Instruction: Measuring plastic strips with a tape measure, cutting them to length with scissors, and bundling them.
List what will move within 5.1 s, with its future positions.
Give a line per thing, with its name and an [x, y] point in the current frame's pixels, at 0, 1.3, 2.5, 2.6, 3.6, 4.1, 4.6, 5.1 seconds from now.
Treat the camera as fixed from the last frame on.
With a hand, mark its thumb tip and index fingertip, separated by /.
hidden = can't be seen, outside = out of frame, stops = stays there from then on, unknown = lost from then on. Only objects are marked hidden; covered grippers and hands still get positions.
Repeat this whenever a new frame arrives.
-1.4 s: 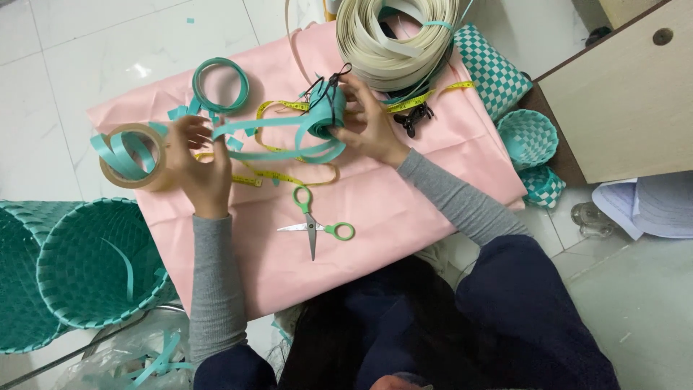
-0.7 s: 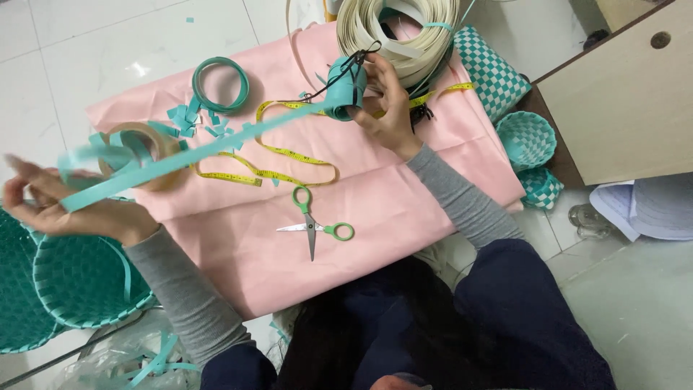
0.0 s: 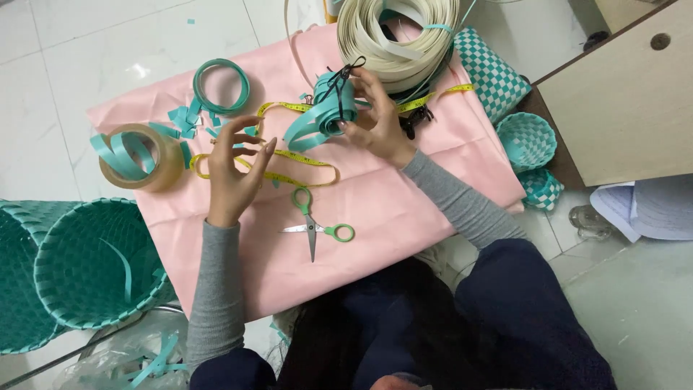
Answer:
teal plastic strip roll with black tie: [334, 104] [320, 130] [320, 128] [320, 128] [334, 110] [344, 102] [352, 98] [349, 98]
left hand: [275, 144]/[256, 118] [311, 154]/[300, 148] [301, 150]/[297, 148] [300, 150]/[296, 148] [243, 144]/[221, 121] [175, 117]/[124, 119] [35, 160]/[36, 173] [48, 321]/[26, 329]
right hand: [343, 127]/[352, 70] [327, 152]/[333, 92] [325, 152]/[335, 88] [326, 150]/[336, 87] [333, 133]/[349, 79] [346, 122]/[367, 69] [357, 111]/[373, 61] [359, 112]/[369, 63]

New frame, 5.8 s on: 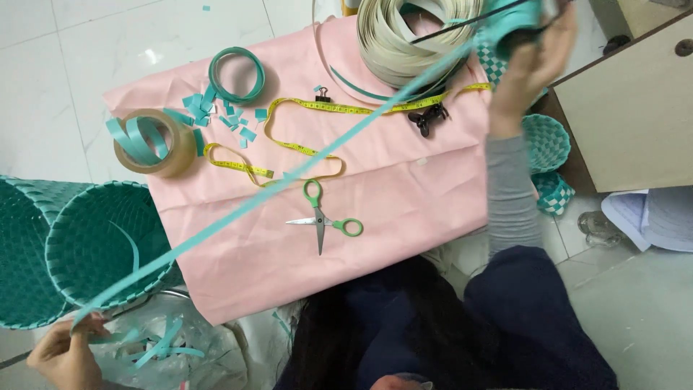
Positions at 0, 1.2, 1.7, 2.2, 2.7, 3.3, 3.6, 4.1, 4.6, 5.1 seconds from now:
teal plastic strip roll with black tie: [513, 22] [302, 71] [296, 83] [295, 89] [288, 82] [295, 82] [294, 78] stops
yellow tape measure: [292, 146] [292, 146] [292, 146] [296, 153] [334, 155] [333, 93] [324, 117] [293, 128] [290, 138] [276, 137]
left hand: [84, 317]/[91, 325] [186, 250]/[190, 252] [176, 242]/[182, 252] [119, 225]/[133, 226] [300, 151]/[310, 140] [280, 146]/[293, 151] [289, 145]/[293, 150] [275, 136]/[263, 91] [270, 138]/[262, 111] [264, 132]/[258, 107]
right hand: [530, 51]/[573, 4] [308, 90]/[308, 28] [311, 118]/[317, 65] [256, 195]/[245, 163] [320, 175]/[319, 164] [390, 58]/[396, 50] [319, 151]/[301, 90] [308, 127]/[298, 120] [298, 143]/[294, 126] [303, 136]/[311, 128]

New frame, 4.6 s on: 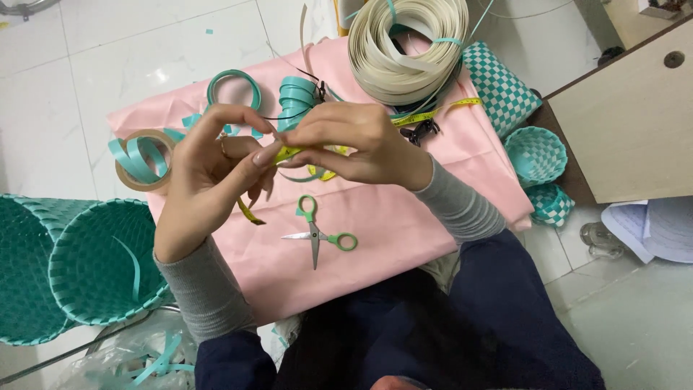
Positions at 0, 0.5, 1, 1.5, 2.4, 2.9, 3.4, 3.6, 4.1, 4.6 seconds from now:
yellow tape measure: [290, 153] [277, 153] [311, 149] [297, 164] [293, 161] [284, 148] [277, 131] [274, 129] stops
left hand: [270, 153]/[263, 129] [265, 148]/[259, 125] [302, 160]/[276, 107] [279, 177]/[293, 129] [264, 170]/[259, 157] [270, 143]/[242, 119] [252, 119]/[232, 103] [248, 121]/[230, 94] [243, 118]/[226, 97] [239, 117]/[225, 93]
right hand: [296, 157]/[292, 142] [300, 151]/[308, 143] [305, 151]/[321, 148] [307, 162]/[304, 134] [322, 161]/[304, 140] [318, 154]/[303, 140] [311, 140]/[297, 120] [314, 136]/[297, 120] [308, 140]/[290, 120] [308, 144]/[290, 124]

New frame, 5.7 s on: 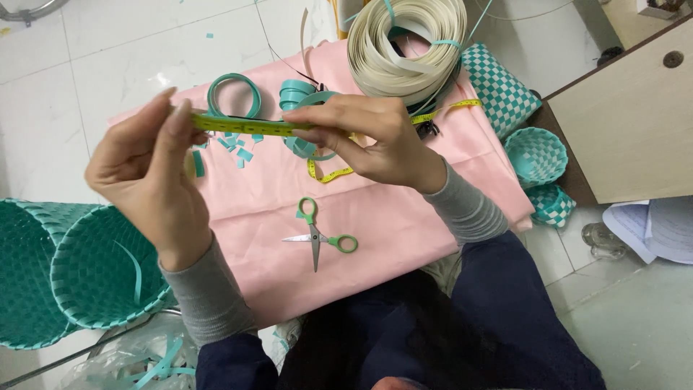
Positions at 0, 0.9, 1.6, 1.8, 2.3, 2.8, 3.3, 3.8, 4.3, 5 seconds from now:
yellow tape measure: [247, 127] [237, 125] [202, 125] [206, 122] [283, 140] [313, 165] [307, 169] [270, 181] [259, 167] [258, 149]
left hand: [180, 111]/[165, 97] [159, 108]/[145, 100] [64, 115]/[48, 110] [74, 107]/[59, 97] [239, 113]/[228, 76] [293, 145]/[278, 155] [287, 147]/[287, 169] [223, 186]/[208, 206] [201, 165]/[187, 178] [211, 135]/[207, 142]
right hand: [311, 138]/[291, 119] [315, 137]/[292, 120] [319, 133]/[299, 120] [317, 133]/[304, 123] [320, 138]/[300, 132] [308, 152]/[297, 148] [304, 156]/[292, 163] [328, 159]/[314, 146] [331, 150]/[320, 143] [319, 145]/[309, 141]

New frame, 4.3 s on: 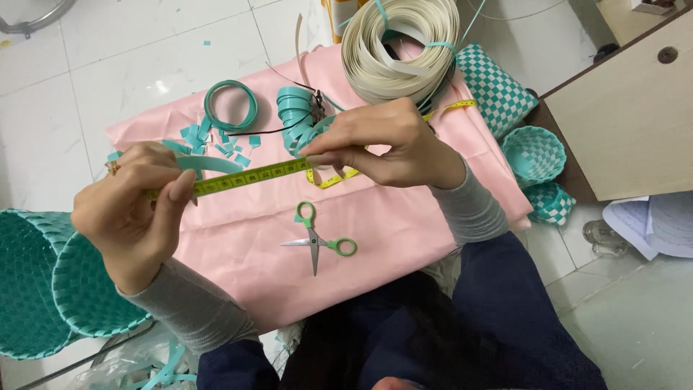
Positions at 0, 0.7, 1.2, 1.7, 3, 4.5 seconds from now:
teal plastic strip roll with black tie: [295, 112] [293, 114] [293, 110] [291, 113] [326, 168] [317, 172]
yellow tape measure: [253, 177] [253, 159] [316, 176] [288, 177] [226, 163] [224, 163]
left hand: [197, 177]/[183, 189] [207, 146]/[204, 153] [283, 155]/[282, 150] [273, 158]/[271, 190] [157, 165]/[158, 176] [157, 155]/[161, 153]
right hand: [323, 159]/[312, 153] [312, 154]/[302, 151] [301, 159]/[288, 154] [294, 164]/[288, 176] [301, 152]/[296, 147] [300, 155]/[299, 149]

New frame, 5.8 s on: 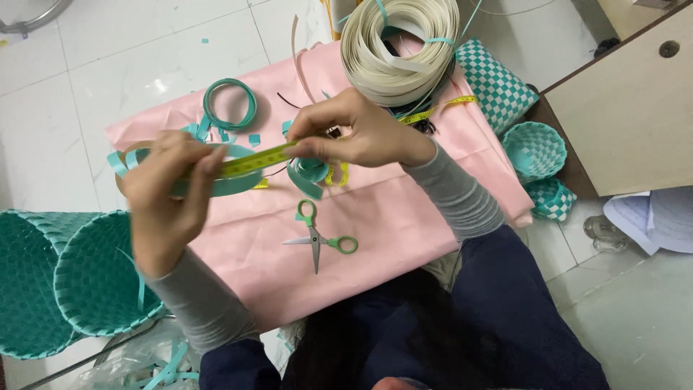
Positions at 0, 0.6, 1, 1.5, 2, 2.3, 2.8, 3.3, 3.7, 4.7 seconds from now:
teal plastic strip roll with black tie: [309, 169] [310, 155] [310, 161] [310, 163] [305, 151] [303, 144] [308, 143] [298, 139] [298, 140] [298, 156]
yellow tape measure: [254, 163] [224, 151] [256, 146] [273, 150] [241, 139] [239, 135] [222, 128] [217, 125] [227, 118] [244, 136]
left hand: [223, 154]/[222, 157] [155, 150]/[151, 153] [203, 122]/[196, 89] [267, 134]/[271, 151] [201, 135]/[202, 141] [195, 131]/[195, 136] [154, 127]/[154, 134] [134, 128]/[136, 137] [150, 119]/[152, 128] [202, 131]/[202, 136]
right hand: [297, 157]/[294, 152] [301, 137]/[293, 138] [291, 148]/[285, 147] [284, 146]/[279, 152] [288, 135]/[283, 138] [288, 128]/[285, 128] [294, 115]/[294, 117] [296, 103]/[309, 92] [295, 106]/[305, 109] [289, 129]/[285, 133]

